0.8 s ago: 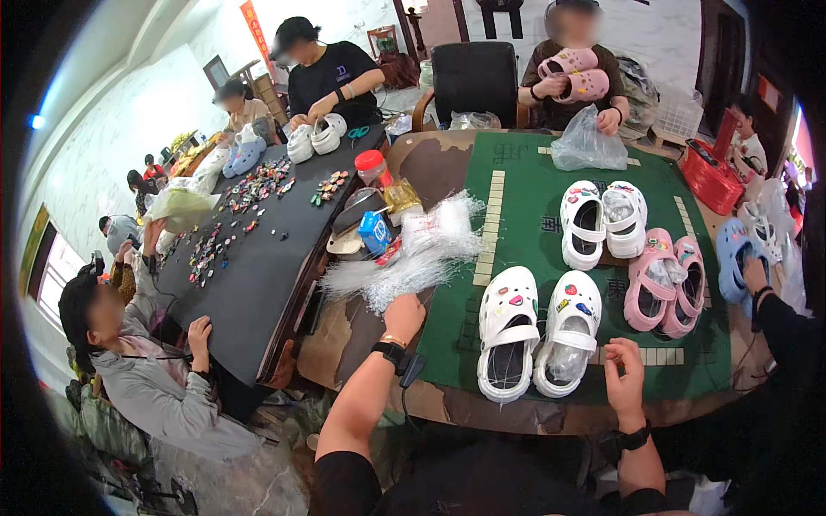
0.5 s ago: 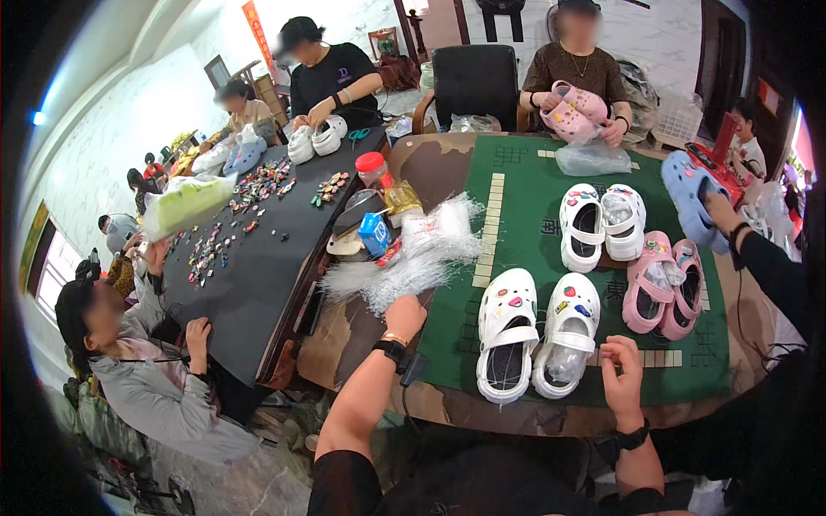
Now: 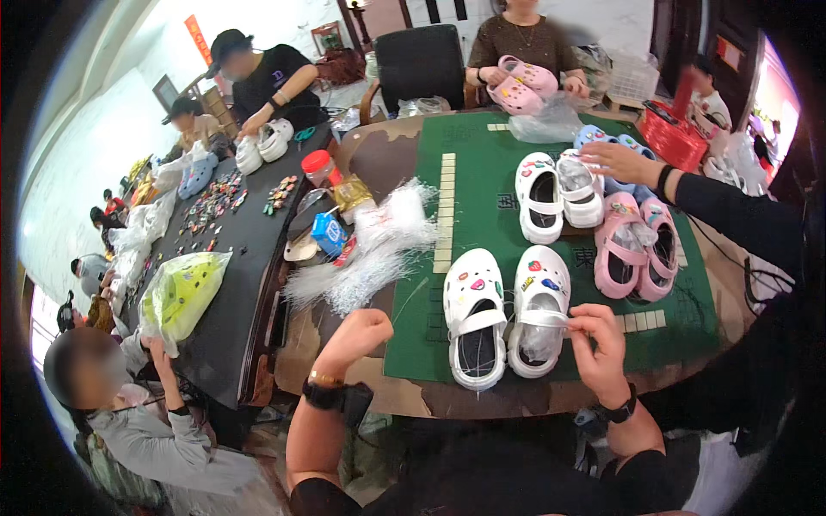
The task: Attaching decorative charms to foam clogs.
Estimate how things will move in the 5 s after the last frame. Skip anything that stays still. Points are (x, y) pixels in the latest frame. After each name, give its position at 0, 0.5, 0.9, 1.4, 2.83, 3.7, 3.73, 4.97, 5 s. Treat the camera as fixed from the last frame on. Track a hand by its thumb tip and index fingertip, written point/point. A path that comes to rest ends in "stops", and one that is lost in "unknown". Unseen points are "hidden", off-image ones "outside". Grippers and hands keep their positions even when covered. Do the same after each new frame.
thin clear plastic tag fastener: (405, 302) (500, 372) (489, 328) (498, 333) (525, 336) (537, 315) (537, 317) (517, 308) (517, 308)
left hand: (390, 332)/(390, 337) (479, 363)/(476, 364) (468, 313)/(466, 311) (487, 311)/(486, 309) (524, 319)/(527, 314) (525, 318)/(525, 314) (525, 317)/(524, 313) (514, 313)/(512, 308) (513, 312)/(511, 307)
right hand: (576, 333)/(571, 324) (515, 379)/(518, 373) (507, 346)/(516, 355) (504, 353)/(509, 349) (526, 356)/(528, 353) (537, 324)/(543, 326) (536, 323)/(543, 325) (524, 313)/(523, 304) (523, 313)/(523, 306)

